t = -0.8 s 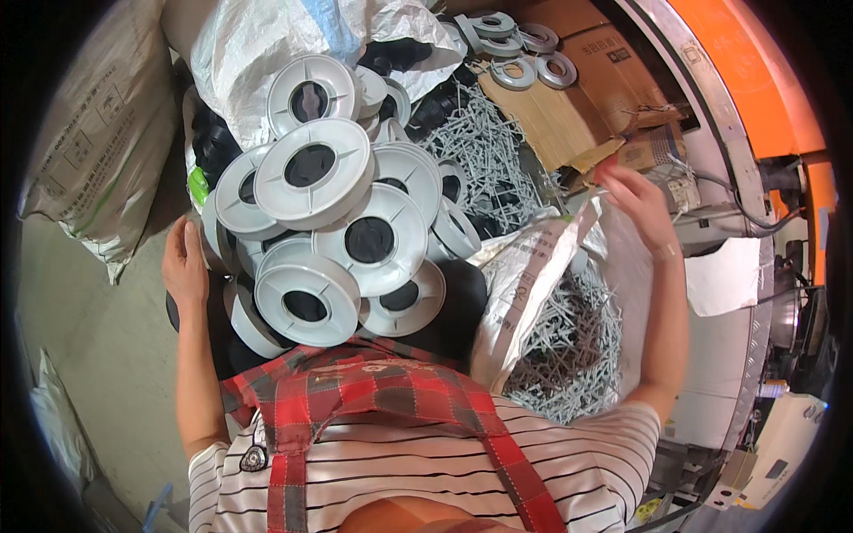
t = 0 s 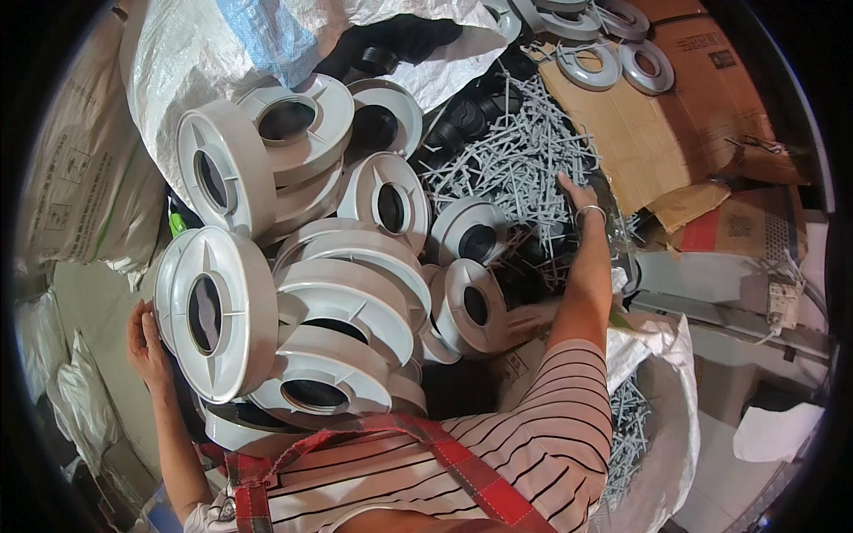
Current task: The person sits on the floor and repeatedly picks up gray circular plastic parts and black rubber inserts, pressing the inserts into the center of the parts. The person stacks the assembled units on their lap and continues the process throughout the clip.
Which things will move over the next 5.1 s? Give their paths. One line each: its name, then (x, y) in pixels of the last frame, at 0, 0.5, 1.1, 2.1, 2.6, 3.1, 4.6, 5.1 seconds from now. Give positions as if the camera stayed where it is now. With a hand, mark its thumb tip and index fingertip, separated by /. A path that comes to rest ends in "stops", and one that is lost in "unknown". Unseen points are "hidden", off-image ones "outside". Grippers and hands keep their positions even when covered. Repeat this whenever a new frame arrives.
bunch of gray plastic sticks: (540, 197) (538, 196) (533, 191) (534, 191) (531, 190) (536, 207) (764, 378) hidden
white woven sack of gray sticks: (637, 406) (637, 406) (637, 406) (637, 406) (637, 406) (637, 406) (637, 406) (584, 473)
left hand: (145, 317)/(143, 303) (147, 315)/(144, 302) (148, 316)/(148, 302) (146, 316)/(149, 302) (149, 316)/(152, 303) (152, 316)/(154, 303) (157, 311)/(166, 298) (156, 310)/(166, 299)
right hand: (560, 172)/(586, 187) (538, 178)/(575, 184) (547, 172)/(554, 173) (541, 163)/(546, 166) (538, 159)/(534, 160) (529, 154)/(529, 155) (759, 407)/(777, 304) (722, 371)/(726, 352)

